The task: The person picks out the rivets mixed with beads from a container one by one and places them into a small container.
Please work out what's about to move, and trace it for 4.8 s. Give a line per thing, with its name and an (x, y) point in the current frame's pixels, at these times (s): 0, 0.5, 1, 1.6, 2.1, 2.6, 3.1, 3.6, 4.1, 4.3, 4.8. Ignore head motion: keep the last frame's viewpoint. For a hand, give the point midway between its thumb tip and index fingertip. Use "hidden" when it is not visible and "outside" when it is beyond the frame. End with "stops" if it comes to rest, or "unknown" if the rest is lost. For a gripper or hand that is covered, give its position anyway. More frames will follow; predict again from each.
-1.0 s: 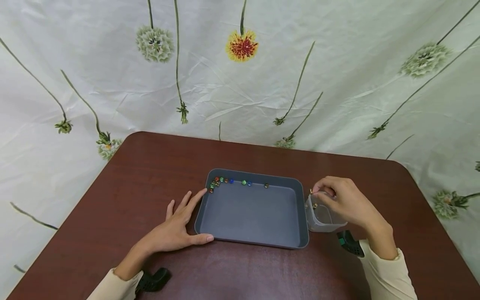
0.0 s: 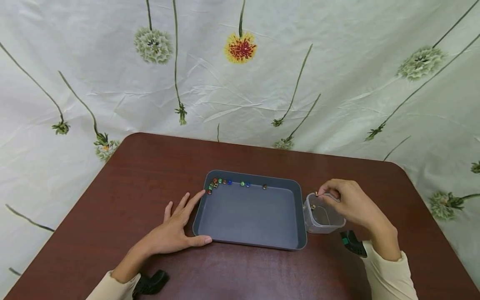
small metal rivet: (317, 193) (317, 194) (305, 207) stops
right hand: (310, 198) (310, 199) (310, 199) (307, 199) (298, 199) unknown

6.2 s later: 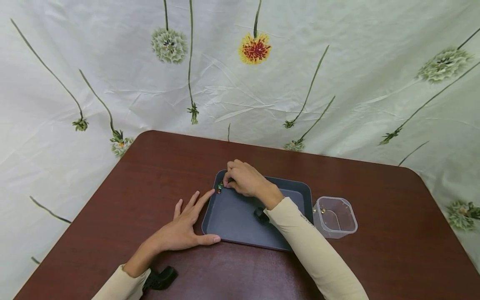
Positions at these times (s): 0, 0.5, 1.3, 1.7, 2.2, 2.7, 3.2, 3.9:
small metal rivet: (225, 186) (229, 183) (243, 180) (256, 179) (283, 182) (312, 192) (326, 202) (332, 202)
right hand: (216, 186) (221, 184) (235, 180) (247, 179) (273, 184) (303, 193) (317, 205) (323, 204)

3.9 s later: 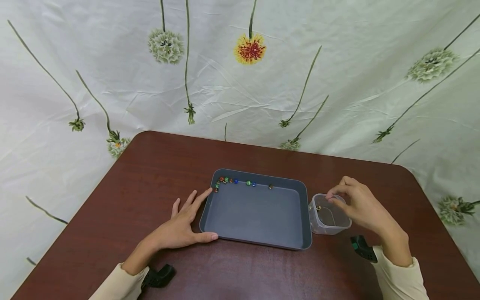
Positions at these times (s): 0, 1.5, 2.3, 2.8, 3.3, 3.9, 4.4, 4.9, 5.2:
small metal rivet: (327, 199) (326, 221) stops
right hand: (318, 200) (301, 198) (261, 187) (244, 184) (226, 180) (216, 181) stops

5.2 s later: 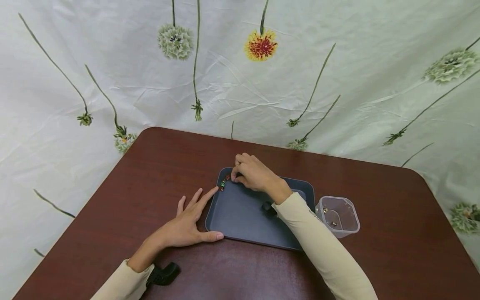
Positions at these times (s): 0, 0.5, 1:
small metal rivet: (233, 181) (240, 179) (258, 178)
right hand: (224, 179) (231, 178) (249, 178)

